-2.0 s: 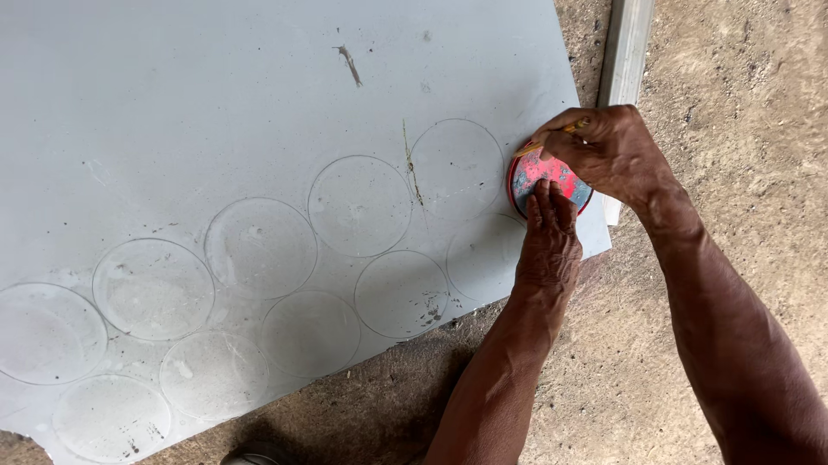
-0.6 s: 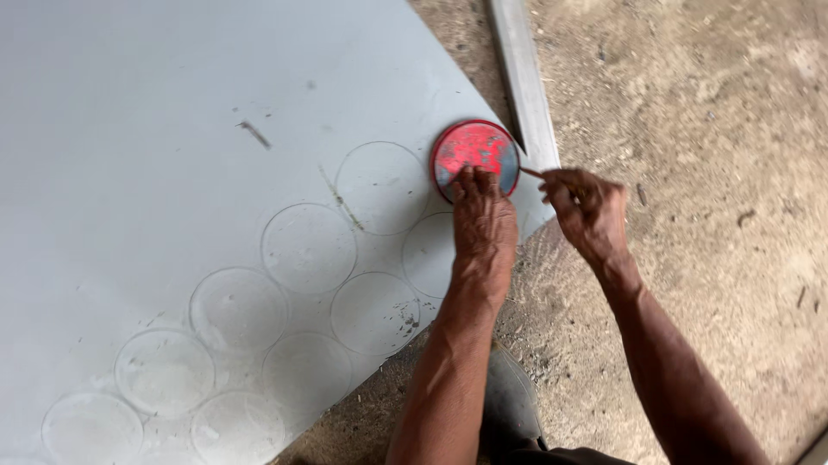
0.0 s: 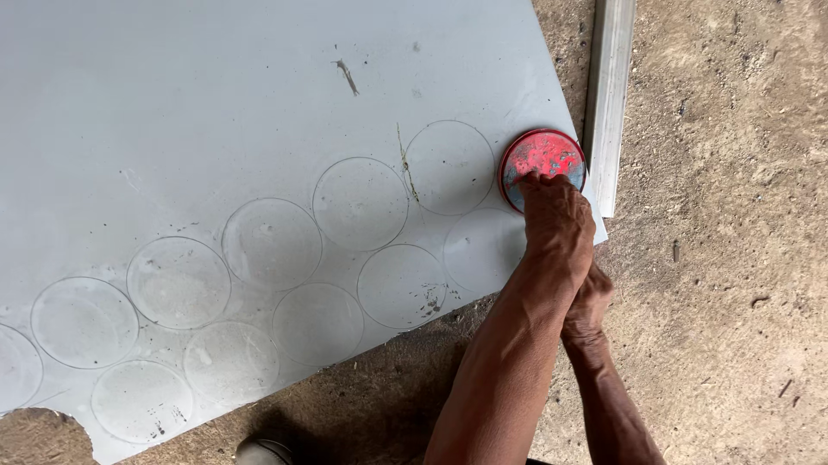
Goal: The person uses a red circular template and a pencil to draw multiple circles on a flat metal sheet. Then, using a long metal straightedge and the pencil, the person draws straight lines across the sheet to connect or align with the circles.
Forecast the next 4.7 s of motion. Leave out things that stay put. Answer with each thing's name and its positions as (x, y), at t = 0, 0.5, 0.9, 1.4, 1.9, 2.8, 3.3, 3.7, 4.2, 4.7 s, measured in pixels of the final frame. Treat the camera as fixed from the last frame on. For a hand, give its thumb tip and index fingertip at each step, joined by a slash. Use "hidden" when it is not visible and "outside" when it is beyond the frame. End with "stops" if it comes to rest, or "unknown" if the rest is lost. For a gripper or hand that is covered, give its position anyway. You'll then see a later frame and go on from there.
red circular template lid: (542, 171) (547, 170) (538, 172) (513, 178) (499, 179) (523, 176) (526, 170) (683, 201) (685, 239) (685, 239)
orange pencil: (550, 224) (517, 227) (506, 222) (553, 259) (583, 218) (607, 142) (567, 127) (755, 183) (664, 123) (604, 125)
long metal straightedge: (611, 71) (611, 71) (611, 71) (611, 71) (611, 71) (611, 71) (611, 71) (611, 71) (611, 71) (627, 55)
left hand: (570, 219)/(553, 207) (570, 222)/(558, 207) (557, 213)/(552, 202) (526, 215)/(527, 203) (508, 217)/(520, 193) (531, 225)/(531, 208) (750, 422)/(726, 363) outside/(736, 452) (460, 459)/(448, 396) (231, 399)/(255, 334)
right hand: (555, 247)/(565, 258) (538, 231)/(549, 234) (516, 239)/(523, 231) (553, 257)/(547, 248) (588, 218)/(578, 215) (549, 201)/(590, 137) (511, 204)/(565, 120) (646, 211)/(728, 172) (637, 149)/(640, 142) (592, 141)/(632, 120)

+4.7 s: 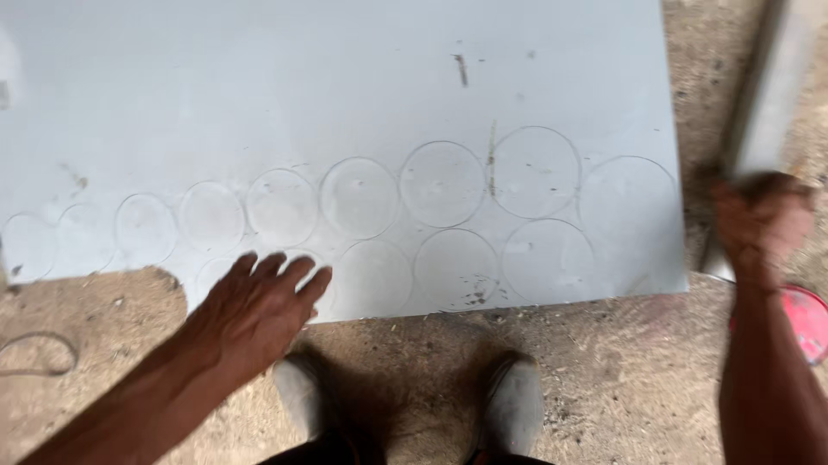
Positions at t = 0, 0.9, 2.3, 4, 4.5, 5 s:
orange pencil: (719, 173) (535, 133) (715, 79) hidden hidden hidden
long metal straightedge: (768, 103) (388, 162) (486, 103) (485, 120) (446, 131) (478, 131)
left hand: (291, 311)/(323, 269) (308, 151)/(300, 77) (310, 176)/(292, 134) (319, 180)/(303, 130) (269, 185)/(267, 131) (271, 177)/(261, 135)
right hand: (706, 192)/(764, 180) (541, 202)/(540, 155) (701, 102)/(693, 121) (667, 137)/(680, 161) unknown

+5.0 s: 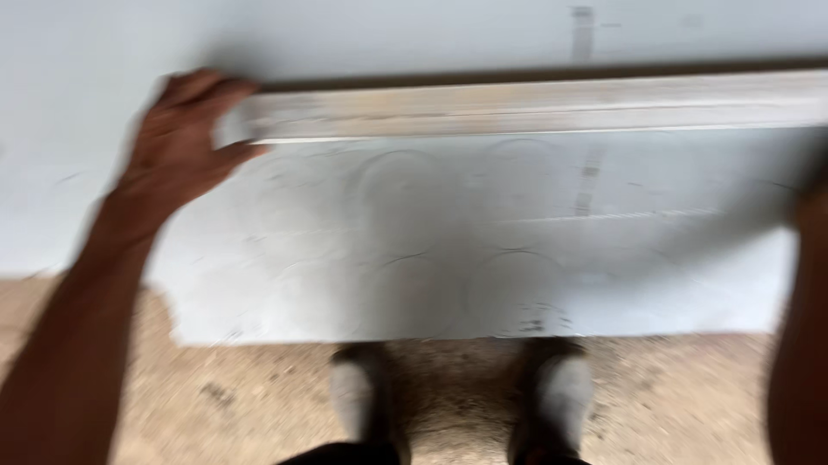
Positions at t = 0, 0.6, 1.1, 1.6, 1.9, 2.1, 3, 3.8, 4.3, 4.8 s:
orange pencil: hidden outside hidden hidden hidden hidden outside outside (496, 159) (619, 150)
long metal straightedge: (556, 106) (519, 114) (514, 114) (549, 112) (538, 108) (500, 109) (590, 105) (557, 97) (560, 94) (553, 96)
left hand: (267, 152)/(249, 90) (249, 152)/(232, 100) (248, 154)/(229, 111) (252, 161)/(230, 98) (253, 158)/(230, 99) (250, 159)/(224, 103) (402, 110)/(400, 61) (464, 103)/(459, 78) (460, 83)/(461, 73) (458, 95)/(472, 67)

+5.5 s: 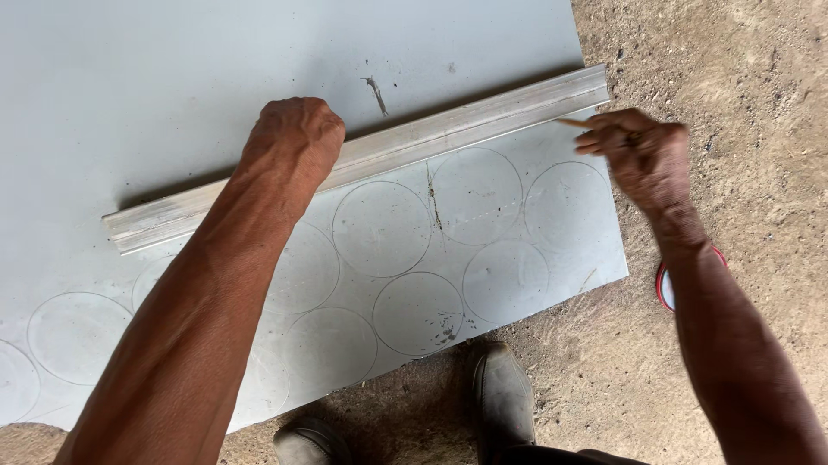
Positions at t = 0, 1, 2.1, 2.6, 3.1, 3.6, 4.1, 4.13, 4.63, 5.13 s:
orange pencil: (593, 127) (448, 157) (257, 215) (268, 210) (416, 175) (547, 143) (692, 63) (676, 60) (576, 44) (516, 61)
long metal straightedge: (375, 154) (430, 127) (389, 126) (387, 131) (393, 151) (375, 158) (387, 148) (387, 149) (388, 140) (230, 126)
left hand: (287, 156)/(298, 159) (360, 136)/(344, 107) (371, 145)/(357, 127) (362, 137)/(356, 121) (339, 153)/(334, 126) (306, 145)/(309, 149) (299, 150)/(305, 151) (298, 149)/(304, 151) (293, 196)/(288, 154) (35, 259)/outside
right hand: (609, 115)/(590, 126) (452, 161)/(448, 157) (277, 210)/(249, 204) (281, 224)/(291, 231) (341, 227)/(348, 233) (559, 142)/(551, 147) (679, 94)/(669, 87) (665, 99)/(658, 85) (576, 110)/(573, 54) (475, 111)/(456, 44)

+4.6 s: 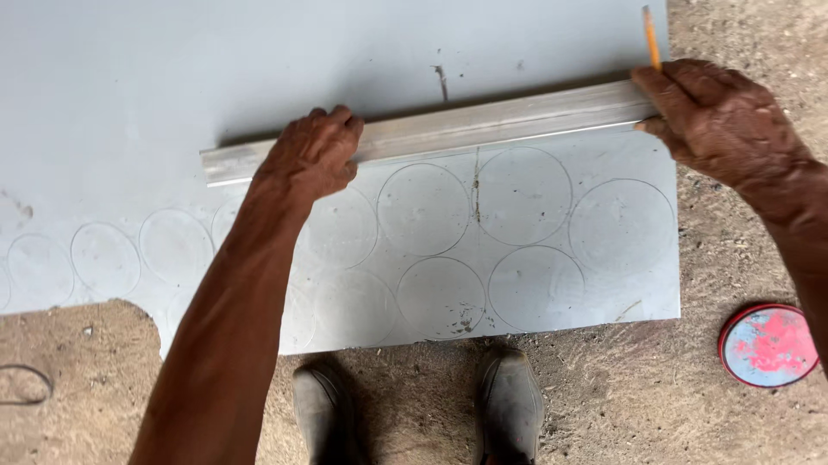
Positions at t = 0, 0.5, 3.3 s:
orange pencil: (653, 52) (553, 55) (347, 111)
long metal straightedge: (440, 130) (279, 94) (174, 185)
left hand: (342, 168)/(345, 129) (132, 175)/(107, 104) (99, 228)/(68, 198)
right hand: (643, 124)/(648, 62) (509, 104)/(491, 32) (359, 176)/(337, 130)

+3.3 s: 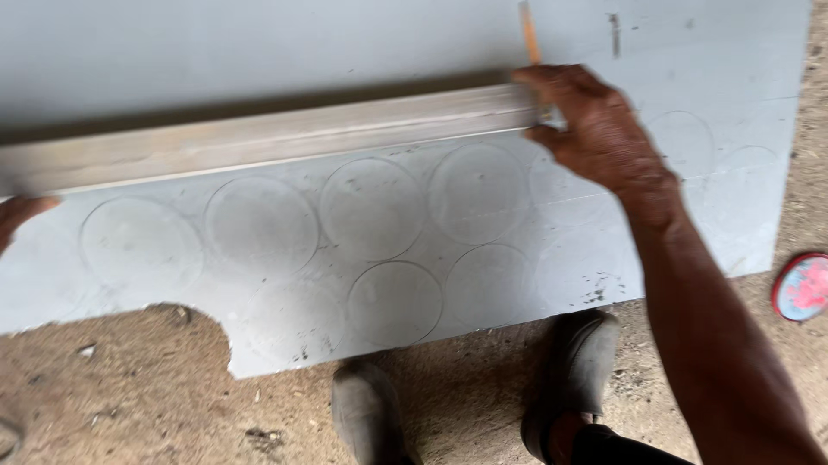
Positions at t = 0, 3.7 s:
orange pencil: (533, 54) (560, 58)
long metal straightedge: (259, 139) (294, 134)
right hand: (523, 134)/(516, 77) (549, 131)/(548, 87)

